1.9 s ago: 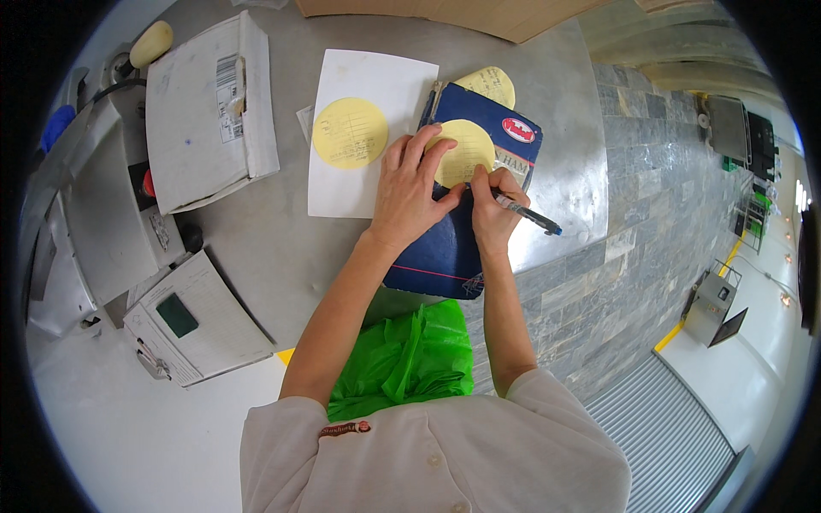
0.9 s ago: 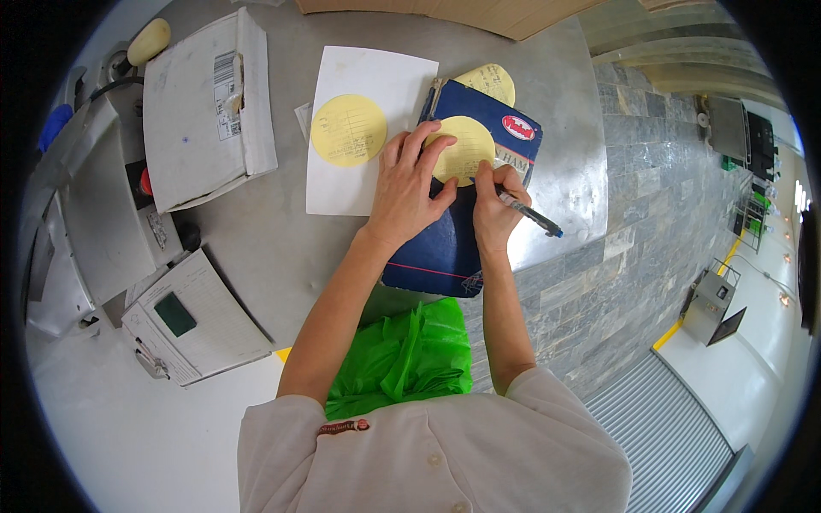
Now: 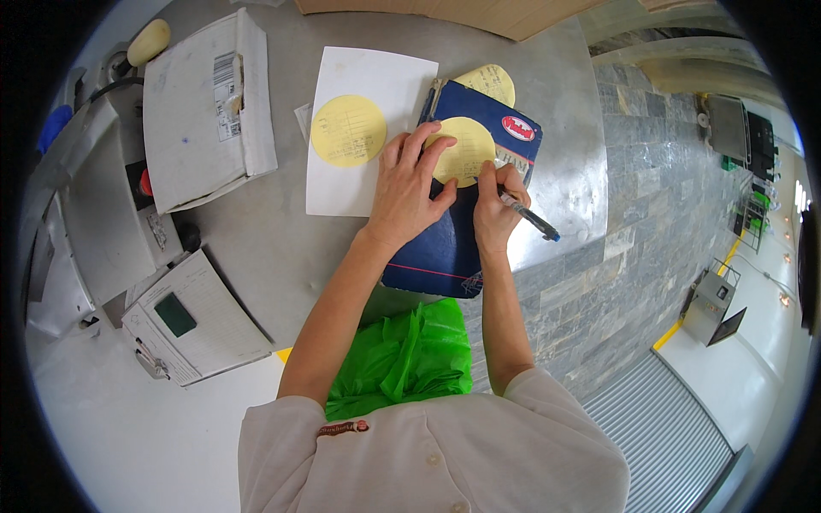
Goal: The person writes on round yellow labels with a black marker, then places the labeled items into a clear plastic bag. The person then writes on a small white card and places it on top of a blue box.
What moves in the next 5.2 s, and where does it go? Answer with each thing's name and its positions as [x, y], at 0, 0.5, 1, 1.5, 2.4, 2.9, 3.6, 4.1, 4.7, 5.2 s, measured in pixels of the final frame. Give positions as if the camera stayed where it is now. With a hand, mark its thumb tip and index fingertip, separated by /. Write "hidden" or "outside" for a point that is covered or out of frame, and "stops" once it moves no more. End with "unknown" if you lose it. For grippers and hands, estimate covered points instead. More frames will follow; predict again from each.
black marker pen with blue tip: [523, 212] [536, 196] [544, 196] [483, 154] [531, 190] [527, 191] [521, 187] stops
round yellow label: [459, 151] [465, 152] [493, 152] [354, 145] stops
round yellow label: hidden hidden [482, 119] [482, 119] [453, 146] stops
left hand: [448, 182]/[450, 142] [450, 181]/[447, 134] [454, 183]/[459, 148] [456, 214]/[448, 176] [452, 177]/[447, 140] stops
right hand: [485, 165]/[487, 187] [509, 144]/[518, 146] [510, 155]/[524, 157] [433, 110]/[448, 107] [488, 138]/[486, 158] [481, 148]/[484, 168] [477, 145]/[481, 166] stops

